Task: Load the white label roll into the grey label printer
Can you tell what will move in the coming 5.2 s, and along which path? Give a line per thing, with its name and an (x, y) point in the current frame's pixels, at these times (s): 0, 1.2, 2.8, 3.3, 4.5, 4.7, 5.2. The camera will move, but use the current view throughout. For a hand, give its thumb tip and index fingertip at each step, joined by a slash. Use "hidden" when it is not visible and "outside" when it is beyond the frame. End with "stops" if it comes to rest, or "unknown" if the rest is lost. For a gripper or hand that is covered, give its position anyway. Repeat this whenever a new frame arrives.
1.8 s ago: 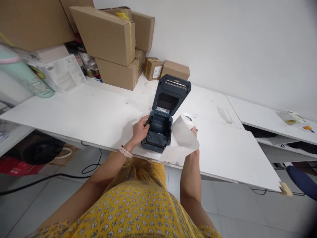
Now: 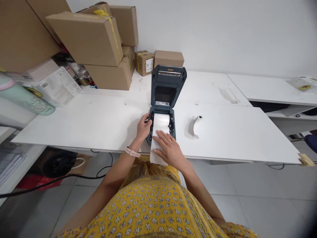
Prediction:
grey label printer: (163, 111) (162, 124) (163, 125) (163, 125) (164, 122) (164, 117) (164, 112)
left hand: (150, 120)/(150, 113) (159, 123)/(151, 112) (154, 149)/(154, 152) (163, 156)/(162, 159) (141, 116)/(150, 112) (145, 107)/(149, 105) (151, 123)/(150, 115)
right hand: (155, 149)/(152, 137) (183, 148)/(187, 137) (178, 132)/(179, 122) unknown

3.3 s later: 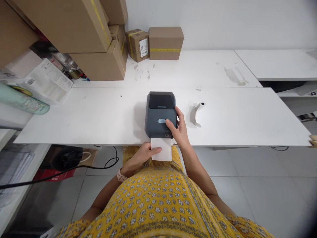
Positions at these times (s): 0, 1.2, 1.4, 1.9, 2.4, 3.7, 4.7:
grey label printer: (161, 116) (162, 113) (161, 107) (161, 101) stops
large white label roll: hidden hidden (161, 111) (161, 111) (159, 110) (213, 112) (213, 112)
small white paper roll: (201, 106) (201, 106) (201, 106) (201, 106) (201, 106) (201, 106) (163, 163)
left hand: (163, 148)/(163, 151) (135, 109)/(146, 103) (139, 98)/(144, 96) (149, 115)/(148, 105) (149, 115)/(150, 109) stops

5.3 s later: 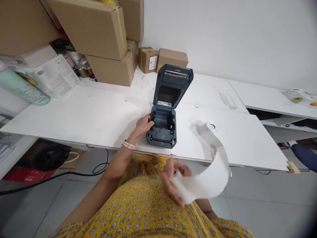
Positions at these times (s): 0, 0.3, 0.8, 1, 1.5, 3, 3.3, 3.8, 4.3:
small white paper roll: (177, 178) (169, 149) (161, 125) (160, 126) (160, 125) (164, 125) stops
left hand: (151, 122)/(153, 115) (151, 123)/(154, 114) (151, 122)/(152, 115) (152, 122)/(153, 115) (153, 120)/(152, 114) (163, 133)/(167, 132) stops

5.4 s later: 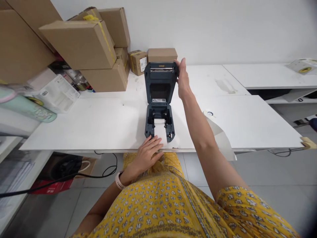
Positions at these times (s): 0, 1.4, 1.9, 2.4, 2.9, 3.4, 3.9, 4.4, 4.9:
grey label printer: (160, 107) (160, 120) (160, 120) (160, 120) (160, 113) (160, 107) stops
small white paper roll: (159, 122) (159, 122) (159, 122) (159, 122) (159, 122) (159, 122) (159, 121) (188, 117) (182, 121)
left hand: (163, 153)/(165, 146) (161, 145)/(161, 158) (164, 146)/(162, 156) (144, 127)/(145, 119) (144, 110)/(143, 106) (151, 120)/(148, 113) (147, 119)/(148, 115) stops
right hand: (184, 59)/(173, 57) (168, 126)/(173, 116) (167, 128)/(166, 121) (164, 129)/(162, 125) (177, 93)/(181, 79) (161, 111)/(156, 112) (157, 123)/(152, 119) (189, 120)/(187, 114) (205, 112)/(203, 102)

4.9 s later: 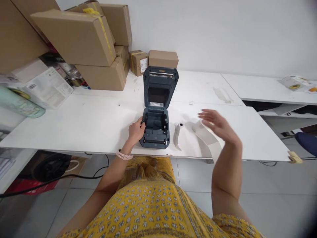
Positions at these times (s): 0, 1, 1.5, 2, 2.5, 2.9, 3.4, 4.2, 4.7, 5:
grey label printer: (157, 112) (157, 112) (157, 112) (157, 112) (157, 112) (157, 112) (157, 112) (156, 124) stops
large white label roll: (204, 127) (191, 115) (155, 122) (153, 122) (154, 122) (155, 123) (154, 123) hidden hidden hidden
left hand: (143, 123)/(144, 117) (143, 123)/(143, 117) (142, 123)/(143, 117) (142, 123)/(144, 117) (143, 123)/(144, 117) (143, 123)/(144, 117) (148, 133)/(145, 122) (128, 124)/(130, 119) (176, 124)/(172, 105) (174, 127)/(172, 110)
right hand: (201, 121)/(200, 111) (185, 120)/(184, 114) (152, 128)/(153, 116) (151, 145)/(147, 135) (148, 151)/(146, 138) (149, 152)/(147, 139) (148, 154)/(146, 140) (180, 123)/(168, 121) (165, 134)/(175, 120) (162, 137)/(172, 125)

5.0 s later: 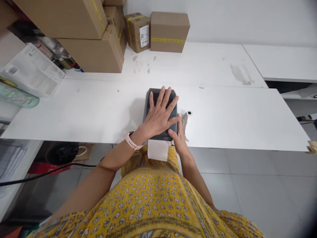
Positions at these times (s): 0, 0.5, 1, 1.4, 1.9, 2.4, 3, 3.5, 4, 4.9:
grey label printer: (161, 115) (160, 115) (160, 115) (160, 115) (160, 115) (162, 112) (161, 100) stops
large white label roll: hidden hidden hidden hidden hidden hidden (160, 111) (159, 110) (172, 113) (204, 119)
left hand: (183, 118)/(181, 97) (141, 133)/(143, 128) (158, 152)/(156, 153) (141, 139)/(142, 140) (148, 133)/(141, 117) (136, 119)/(142, 104) (147, 115)/(146, 107) stops
right hand: (168, 128)/(178, 114) (169, 127)/(183, 114) (169, 128)/(179, 113) (165, 131)/(164, 122) (162, 133)/(161, 123) (185, 122)/(184, 101) (178, 71)/(183, 53) (155, 117)/(151, 102) unknown

